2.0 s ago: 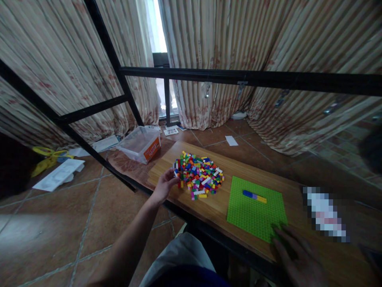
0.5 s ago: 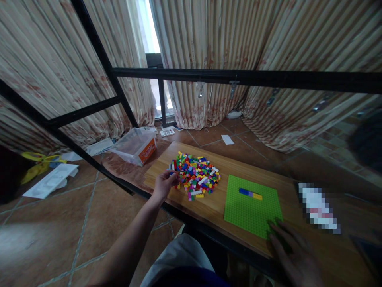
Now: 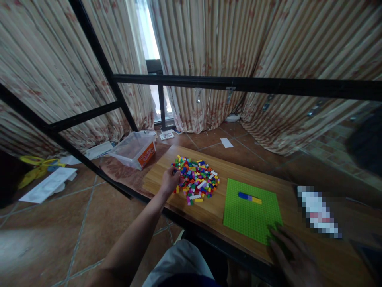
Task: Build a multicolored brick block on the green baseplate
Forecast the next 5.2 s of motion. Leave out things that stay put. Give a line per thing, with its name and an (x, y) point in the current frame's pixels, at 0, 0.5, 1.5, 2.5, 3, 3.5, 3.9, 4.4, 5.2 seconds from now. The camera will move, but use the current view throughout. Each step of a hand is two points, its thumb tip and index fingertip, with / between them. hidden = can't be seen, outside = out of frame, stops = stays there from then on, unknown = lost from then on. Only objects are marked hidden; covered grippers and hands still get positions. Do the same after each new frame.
gray-blue brick: hidden hidden (171, 172) (236, 198) (239, 198) (242, 198) stops
right hand: (274, 246)/(272, 233) (273, 247)/(271, 233) (275, 247)/(272, 234) (273, 238)/(270, 230) (273, 238)/(270, 229) (273, 238)/(270, 229) (271, 229)/(267, 220) (246, 199)/(244, 199) (245, 198)/(244, 200)

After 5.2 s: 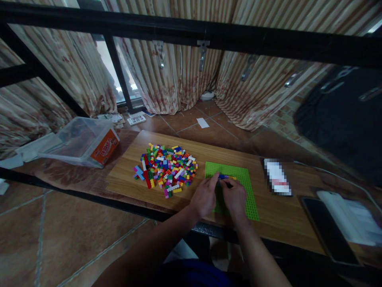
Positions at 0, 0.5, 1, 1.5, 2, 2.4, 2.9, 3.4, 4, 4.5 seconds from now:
dark green brick: hidden hidden hidden hidden hidden hidden hidden hidden (205, 217) (220, 193)
left hand: (213, 192)/(219, 173) (213, 192)/(217, 173) (210, 191)/(214, 171) (206, 191)/(210, 171) (206, 192)/(210, 174) (211, 196)/(217, 184) (144, 181)/(146, 170) (146, 175)/(145, 167) (205, 217)/(208, 220) (212, 199)/(214, 200)
right hand: (222, 180)/(221, 181) (224, 178)/(221, 182) (235, 188)/(234, 179) (222, 164)/(220, 160) (214, 165)/(219, 160) (214, 166)/(220, 161) (226, 165)/(222, 164) (247, 182)/(241, 179) (203, 224)/(199, 211) (220, 197)/(222, 192)

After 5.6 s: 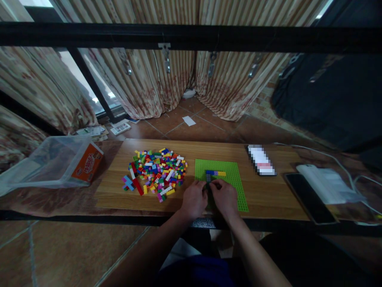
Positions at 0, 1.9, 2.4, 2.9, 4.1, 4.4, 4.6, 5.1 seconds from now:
left hand: (206, 191)/(208, 186) (203, 184)/(205, 188) unknown
right hand: (212, 183)/(210, 184) (212, 182)/(210, 186) (212, 183)/(210, 187) (214, 183)/(212, 187) (214, 188)/(211, 191) (215, 186)/(213, 190) (223, 181)/(218, 180) (197, 195)/(202, 179)

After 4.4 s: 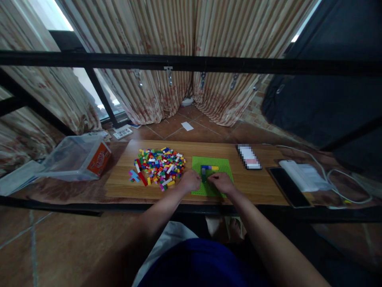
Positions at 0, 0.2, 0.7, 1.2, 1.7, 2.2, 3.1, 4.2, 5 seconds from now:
dark green brick: hidden hidden hidden hidden hidden hidden (217, 183) (217, 171) (217, 171)
left hand: (199, 181)/(201, 186) (194, 188)/(195, 192) (162, 190)/(163, 192) (149, 159)/(152, 155) (157, 156)/(159, 155) (155, 154)/(157, 153) (210, 186)/(210, 187) (196, 182)/(200, 180) (196, 182)/(199, 180)
right hand: (209, 178)/(208, 182) (216, 173)/(212, 174) (193, 185)/(198, 173) (194, 187)/(197, 177) (195, 186)/(197, 177) (194, 185)/(196, 176) (216, 184)/(217, 182) (217, 172)/(219, 171) (217, 172)/(218, 172)

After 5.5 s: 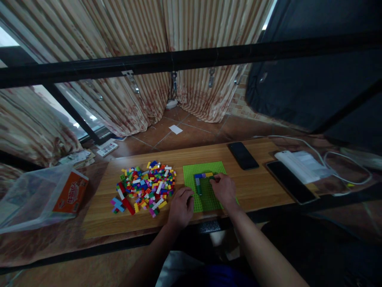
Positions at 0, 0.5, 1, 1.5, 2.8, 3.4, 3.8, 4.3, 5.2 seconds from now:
left hand: (191, 197)/(195, 195) (191, 198)/(196, 196) (191, 198)/(196, 196) (192, 199)/(196, 196) (193, 197)/(196, 196) (192, 197)/(196, 196) (193, 198)/(196, 197) (193, 198)/(197, 197) (216, 192)/(217, 178)
right hand: (213, 180)/(213, 178) (214, 179)/(214, 178) (214, 179)/(214, 178) (213, 179)/(214, 179) (216, 179)/(218, 178) (213, 180)/(216, 179) (212, 179)/(215, 180) (213, 179)/(213, 179) (242, 177)/(237, 176)

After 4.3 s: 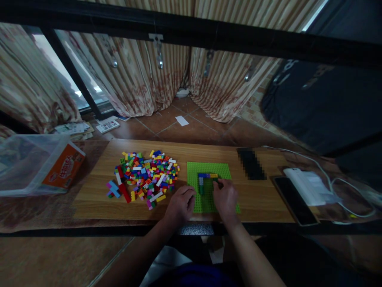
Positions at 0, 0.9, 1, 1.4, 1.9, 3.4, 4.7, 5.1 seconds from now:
left hand: (194, 198)/(198, 197) (219, 196)/(222, 182) (218, 196)/(222, 182) (218, 193)/(220, 182) (217, 191)/(220, 180) (204, 194)/(199, 174) (120, 178)/(121, 165) (111, 179)/(115, 166)
right hand: (217, 182)/(217, 181) (249, 187)/(242, 184) (248, 187)/(242, 185) (242, 187)/(236, 186) (242, 190)/(236, 187) (240, 195)/(238, 189) stops

